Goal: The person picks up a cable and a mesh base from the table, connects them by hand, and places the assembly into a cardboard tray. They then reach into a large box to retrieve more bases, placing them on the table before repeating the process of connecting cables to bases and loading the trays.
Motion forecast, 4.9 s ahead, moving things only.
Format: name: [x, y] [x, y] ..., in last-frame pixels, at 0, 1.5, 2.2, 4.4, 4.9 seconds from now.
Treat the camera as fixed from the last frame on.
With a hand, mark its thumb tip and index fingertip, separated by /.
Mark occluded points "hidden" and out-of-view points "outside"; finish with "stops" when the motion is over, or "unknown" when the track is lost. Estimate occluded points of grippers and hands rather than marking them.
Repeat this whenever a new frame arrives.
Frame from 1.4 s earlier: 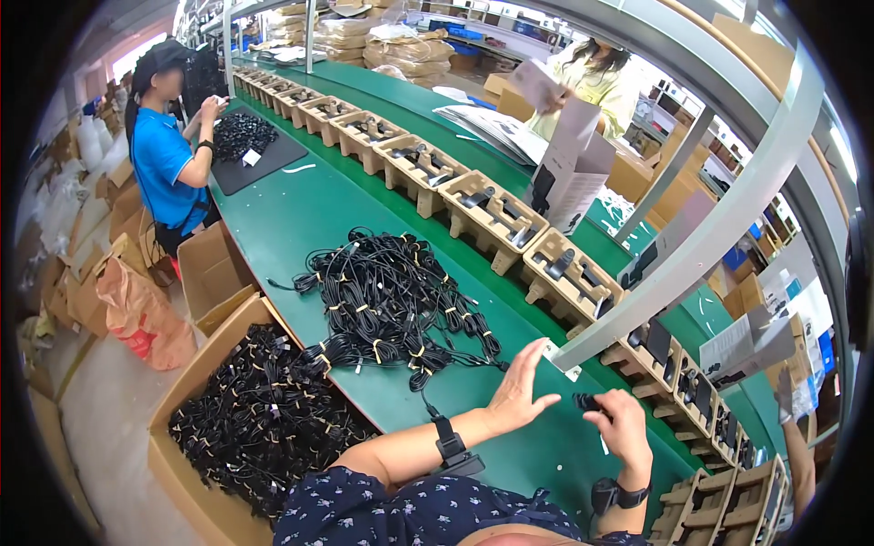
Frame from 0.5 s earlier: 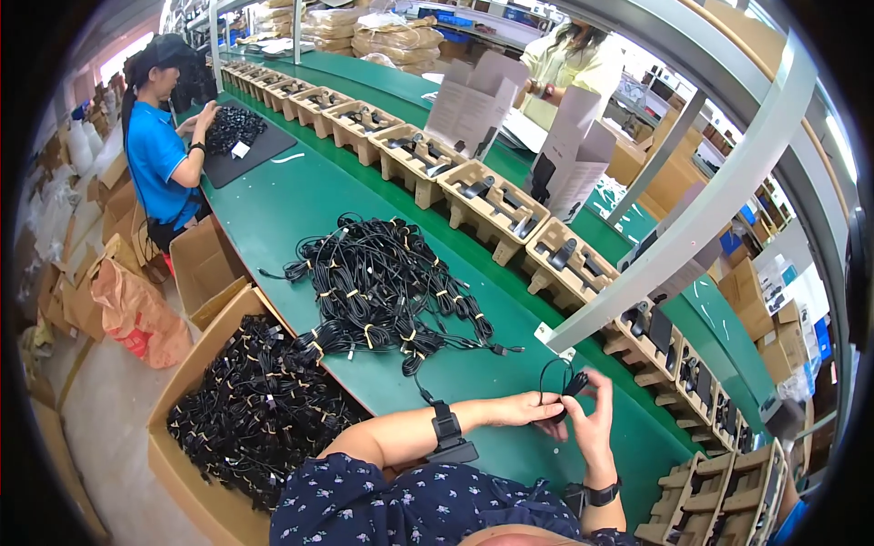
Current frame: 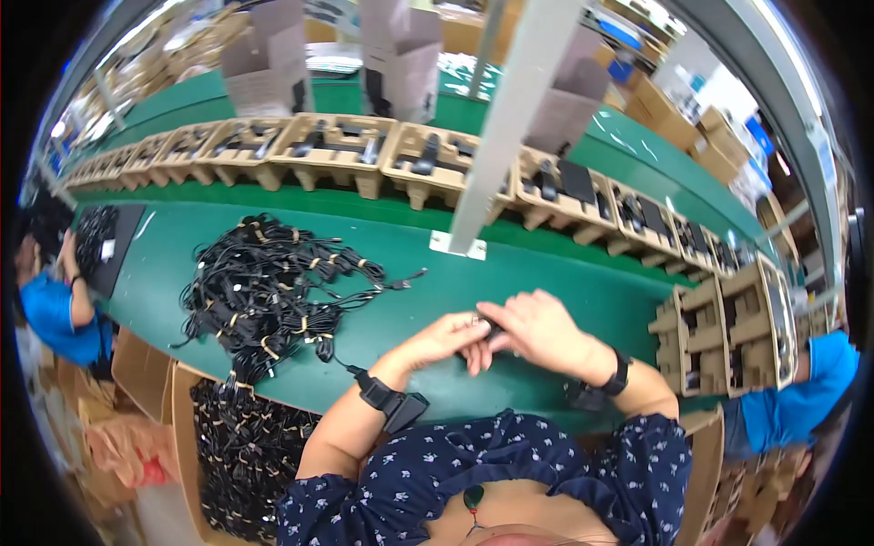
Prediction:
coiled black cable: [489, 328] [540, 158] hidden hidden hidden
stack of black mesh bases: hidden hidden hidden outside [665, 512]
left hand: [485, 324]/[492, 333] [474, 322]/[480, 314] [474, 320]/[480, 313] [552, 303]/[554, 302] [548, 297]/[549, 297]
right hand: [497, 340]/[490, 306] [542, 166]/[554, 164] [558, 177]/[560, 174] outside [670, 512]/[670, 515]

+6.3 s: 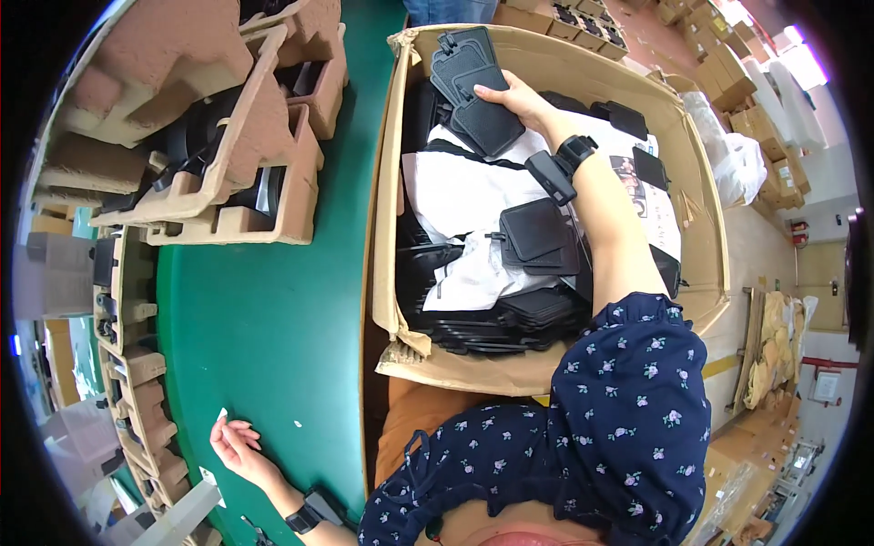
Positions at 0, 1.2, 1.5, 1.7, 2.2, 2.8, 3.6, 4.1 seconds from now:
stack of black mesh bases: [474, 93] [447, 121] [469, 105] [485, 137] [284, 412] [269, 437] [261, 465] [260, 463]
black mesh base: hidden hidden hidden hidden hidden hidden [224, 436] [97, 314]
left hand: [225, 429]/[227, 418] [227, 422]/[228, 413] [232, 421]/[232, 412] [232, 418]/[232, 410] [213, 451]/[209, 416] [287, 479]/[239, 482] [299, 465]/[241, 477] [300, 464]/[249, 473]
right hand: [477, 89]/[485, 77] [442, 110]/[439, 96] [487, 94]/[475, 84] [503, 118]/[478, 92] [279, 448]/[245, 390] [261, 445]/[246, 421] [218, 401]/[209, 379] [90, 284]/[86, 276]

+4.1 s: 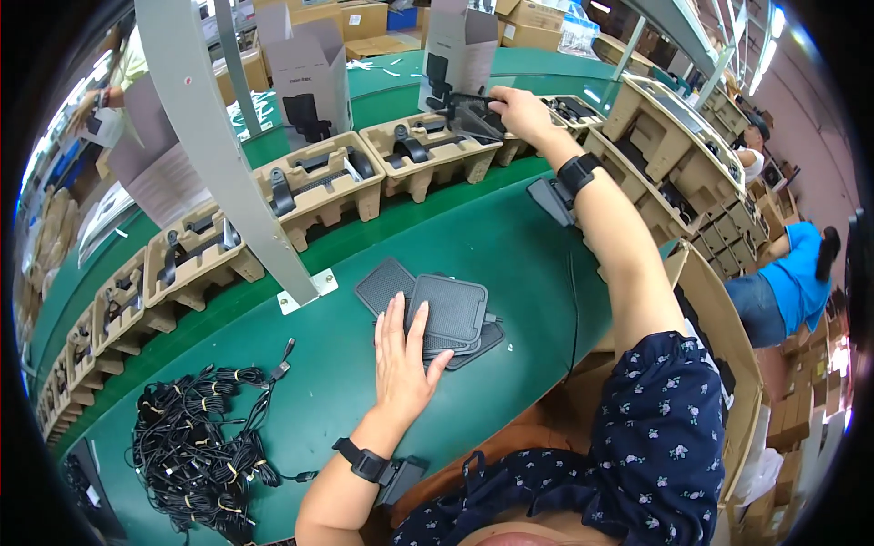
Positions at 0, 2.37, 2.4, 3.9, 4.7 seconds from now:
black mesh base: [474, 116] hidden hidden [511, 106] [511, 106]
coiled black cable: hidden [251, 311] [260, 305] [473, 104] hidden
left hand: [449, 353]/[425, 305] [346, 350]/[332, 323] [325, 353]/[303, 329] [321, 333]/[320, 325] [326, 344]/[326, 338]
right hand: [490, 106]/[487, 99] [266, 305]/[254, 294] [279, 297]/[265, 286] [469, 92]/[472, 90] [457, 124]/[458, 119]

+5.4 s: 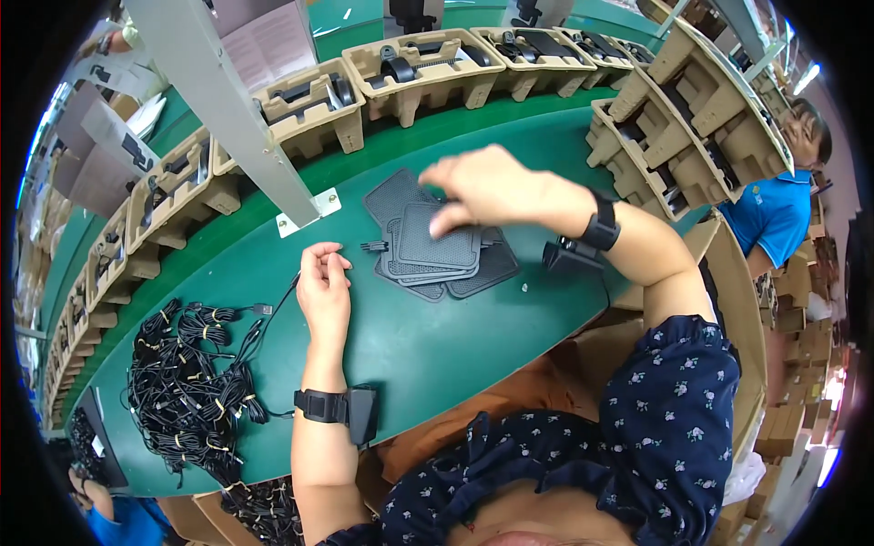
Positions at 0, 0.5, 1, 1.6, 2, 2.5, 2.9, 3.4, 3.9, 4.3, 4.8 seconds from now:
black mesh base: [437, 236] [424, 117] [463, 38] [482, 39] stops
coiled black cable: [202, 330] [202, 330] [202, 330] [202, 330] [202, 330] [209, 341] [241, 215] [290, 239] [333, 335] [394, 144] [456, 19]
left hand: [336, 255]/[339, 250] [340, 260]/[342, 252] [346, 264]/[349, 257] [347, 253]/[349, 247] [368, 250]/[350, 225] [364, 254]/[344, 232] [351, 274]/[344, 235] [309, 282]/[247, 253] [378, 322]/[384, 320] [378, 331]/[396, 334] [334, 274]/[331, 270]
right hand: [442, 221]/[436, 174] [435, 105]/[442, 81] [468, 23]/[486, 15] [384, 110]/[385, 102] [230, 327]/[210, 290] [266, 309]/[221, 290] [266, 234]/[266, 198] [323, 247]/[314, 219] [365, 345]/[313, 319] [404, 337]/[371, 309] [453, 19]/[470, 17]

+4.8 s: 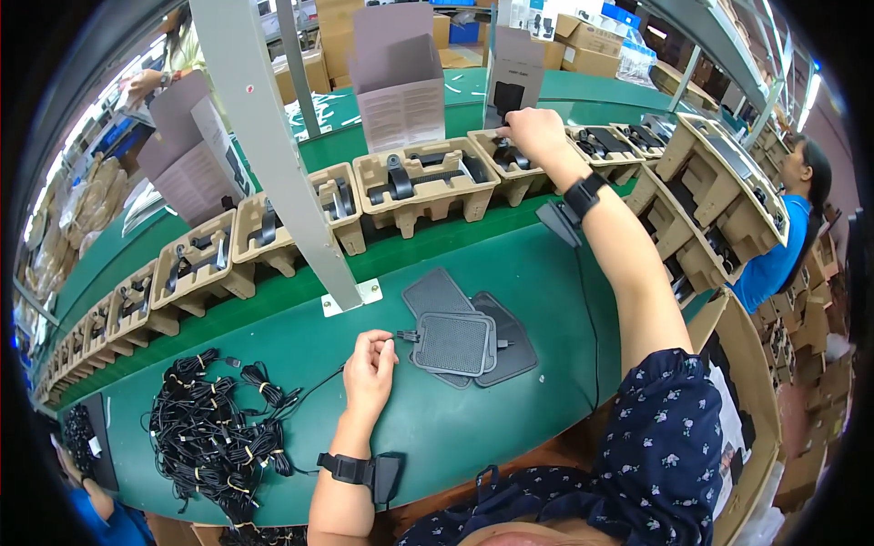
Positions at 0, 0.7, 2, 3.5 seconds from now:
black mesh base: [453, 343] [453, 343] [435, 358] [483, 176]
left hand: [392, 344]/[389, 340] [383, 345]/[386, 346] [392, 367]/[409, 334] [396, 339]/[392, 335]
right hand: [502, 130]/[515, 127] [495, 145]/[501, 141] [459, 372]/[440, 348] [459, 159]/[463, 142]

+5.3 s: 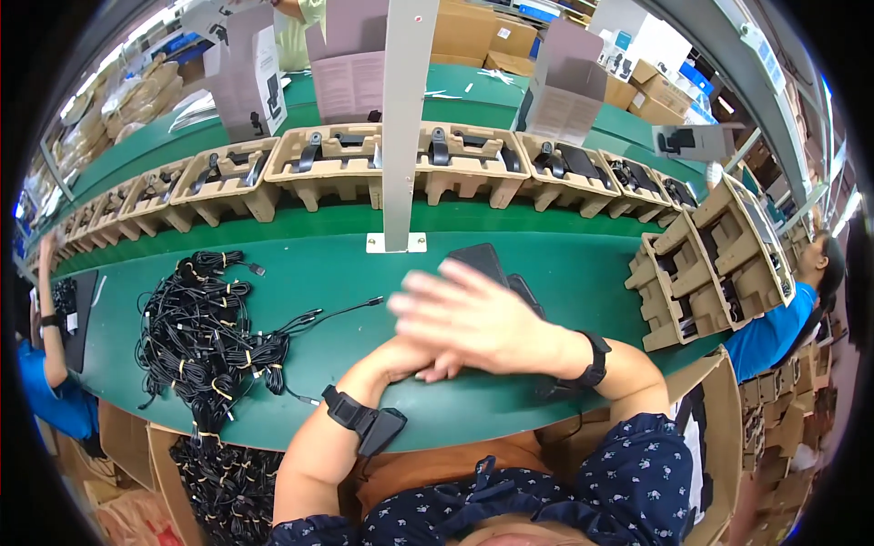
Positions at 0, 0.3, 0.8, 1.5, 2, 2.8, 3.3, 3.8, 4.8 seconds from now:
coiled black cable: hidden [452, 343] [584, 134] [549, 135] [558, 141] hidden hidden hidden hidden
left hand: [462, 329]/[470, 345] [465, 356]/[472, 358] [414, 278]/[420, 281] [417, 281]/[418, 287] [419, 285]/[421, 286] [448, 283]/[448, 285] [448, 281]/[448, 283] [445, 285]/[444, 286] [434, 282]/[436, 280]
right hand: [455, 337]/[428, 297] [479, 353]/[455, 326] [570, 128]/[583, 127] [547, 138]/[557, 138] [559, 142]/[566, 149] [581, 153]/[579, 145] [581, 149]/[584, 149] [585, 148]/[589, 151] [587, 187]/[591, 173]

